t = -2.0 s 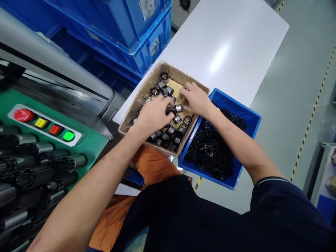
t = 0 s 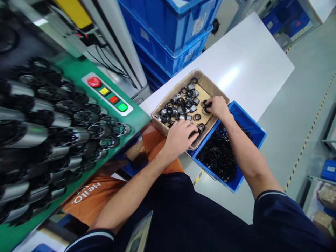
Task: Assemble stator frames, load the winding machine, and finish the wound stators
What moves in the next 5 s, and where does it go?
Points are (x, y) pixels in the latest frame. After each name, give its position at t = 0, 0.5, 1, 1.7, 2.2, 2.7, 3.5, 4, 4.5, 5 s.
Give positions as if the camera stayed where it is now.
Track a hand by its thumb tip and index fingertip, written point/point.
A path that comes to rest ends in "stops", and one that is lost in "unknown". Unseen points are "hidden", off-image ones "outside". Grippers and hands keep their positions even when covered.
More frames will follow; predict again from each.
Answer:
first bunch of black and silver stator cores: (206, 107) outside outside outside outside hidden hidden hidden hidden hidden
second bunch of black and silver stator cores: hidden hidden hidden hidden hidden hidden (198, 128) (201, 120) (205, 117) (199, 118)
left hand: (195, 134)/(195, 134) outside (16, 229)/outside outside outside (108, 188)/(90, 172) (194, 117)/(194, 118) (195, 121)/(195, 118) (199, 125)/(198, 114) (189, 182)/(189, 174)
right hand: (209, 109)/(205, 105) outside outside outside (124, 213)/(109, 209) (198, 129)/(200, 121) (194, 132)/(197, 126) (204, 123)/(199, 123) (206, 117)/(204, 111) (194, 121)/(197, 116)

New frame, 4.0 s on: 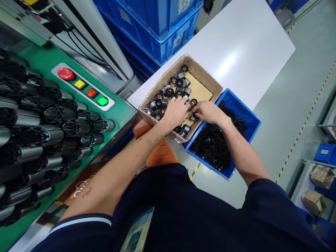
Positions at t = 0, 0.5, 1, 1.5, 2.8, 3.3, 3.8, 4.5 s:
second bunch of black and silver stator cores: (194, 111) (198, 107) (190, 110) hidden outside outside hidden hidden
left hand: (187, 112)/(187, 109) (192, 117)/(190, 105) (182, 174)/(182, 166) outside/(57, 239) outside outside unknown
right hand: (197, 114)/(193, 114) (199, 108)/(198, 101) (187, 113)/(190, 107) outside (116, 210)/(107, 208) (146, 191)/(135, 183) (180, 103)/(180, 90) (194, 102)/(191, 94)

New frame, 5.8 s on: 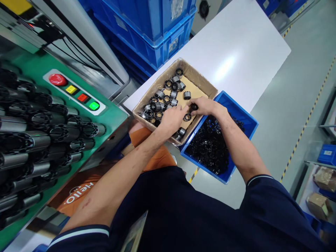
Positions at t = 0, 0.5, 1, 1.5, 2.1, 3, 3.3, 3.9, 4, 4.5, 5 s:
third bunch of black and silver stator cores: (191, 111) (189, 113) (189, 113) (186, 112) outside outside outside stops
fourth bunch of black and silver stator cores: hidden hidden hidden hidden hidden hidden hidden (182, 85) (184, 86) (190, 91) (190, 90)
left hand: (179, 119)/(186, 112) (178, 116)/(182, 107) (179, 116)/(185, 108) (165, 167)/(168, 158) outside outside outside (178, 96)/(178, 84) (178, 94)/(178, 83) (180, 90)/(186, 86) (180, 90)/(182, 84)
right hand: (192, 113)/(188, 105) (188, 99)/(185, 93) (191, 102)/(189, 94) (182, 117)/(184, 112) outside outside (158, 143)/(158, 136) (176, 91)/(178, 82) (178, 89)/(181, 81) (187, 100)/(191, 81) (191, 100)/(188, 86)

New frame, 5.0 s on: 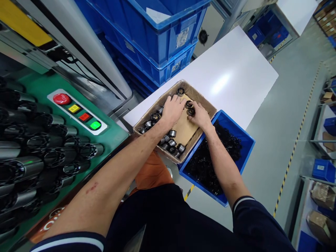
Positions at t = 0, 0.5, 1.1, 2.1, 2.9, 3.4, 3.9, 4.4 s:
fourth bunch of black and silver stator cores: (190, 109) (189, 109) (186, 108) outside outside hidden hidden hidden
fifth bunch of black and silver stator cores: hidden hidden hidden hidden hidden hidden (186, 120) (178, 118)
left hand: (181, 109)/(183, 104) (184, 116)/(183, 110) (189, 128)/(185, 127) unknown
right hand: (191, 118)/(189, 105) (182, 102)/(177, 97) (186, 107)/(182, 101) unknown

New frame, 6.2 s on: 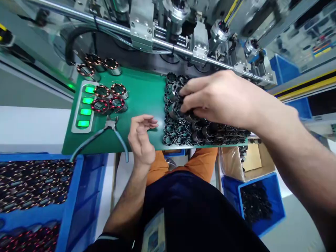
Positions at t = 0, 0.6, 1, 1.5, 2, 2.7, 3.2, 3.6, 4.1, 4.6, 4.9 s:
fifth bunch of black and silver stator cores: (184, 104) (180, 99) (180, 98) (180, 96) (190, 101) (187, 100) hidden hidden hidden hidden hidden
left hand: (142, 126)/(153, 118) (152, 128)/(160, 123) (154, 128)/(160, 123) (157, 126)/(161, 124) (177, 110)/(173, 100) (175, 110)/(169, 96) (249, 163)/(252, 161) (244, 156)/(242, 156) (244, 162)/(242, 162) (237, 162)/(238, 164) (249, 161)/(247, 160)
right hand: (180, 109)/(181, 107) (183, 99)/(177, 103) (184, 96)/(178, 100) (198, 136)/(185, 133) (238, 193)/(230, 181) (227, 189)/(218, 177) (240, 157)/(241, 155) (237, 157)/(237, 156) (237, 170)/(238, 167) (240, 169)/(242, 167) (247, 167)/(243, 162)

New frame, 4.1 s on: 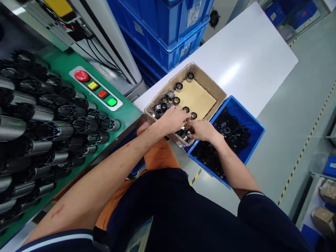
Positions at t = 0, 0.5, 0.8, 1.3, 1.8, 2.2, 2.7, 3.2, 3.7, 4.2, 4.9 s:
sixth bunch of black and silver stator cores: (190, 118) (192, 118) (191, 118) (189, 116) hidden outside outside hidden hidden hidden outside
single black and silver stator core: hidden hidden hidden hidden hidden hidden hidden hidden (185, 129) (188, 134) outside
single black and silver stator core: hidden hidden hidden hidden hidden hidden hidden hidden hidden (170, 142) outside
left hand: (184, 121)/(186, 120) (178, 126)/(183, 126) (184, 118)/(186, 116) (144, 184)/(143, 186) outside outside outside (82, 191)/(77, 183) (181, 124)/(177, 120) (175, 147)/(174, 141) outside
right hand: (186, 133)/(187, 128) (191, 127)/(194, 123) (193, 122)/(188, 118) (182, 121)/(187, 120) unknown

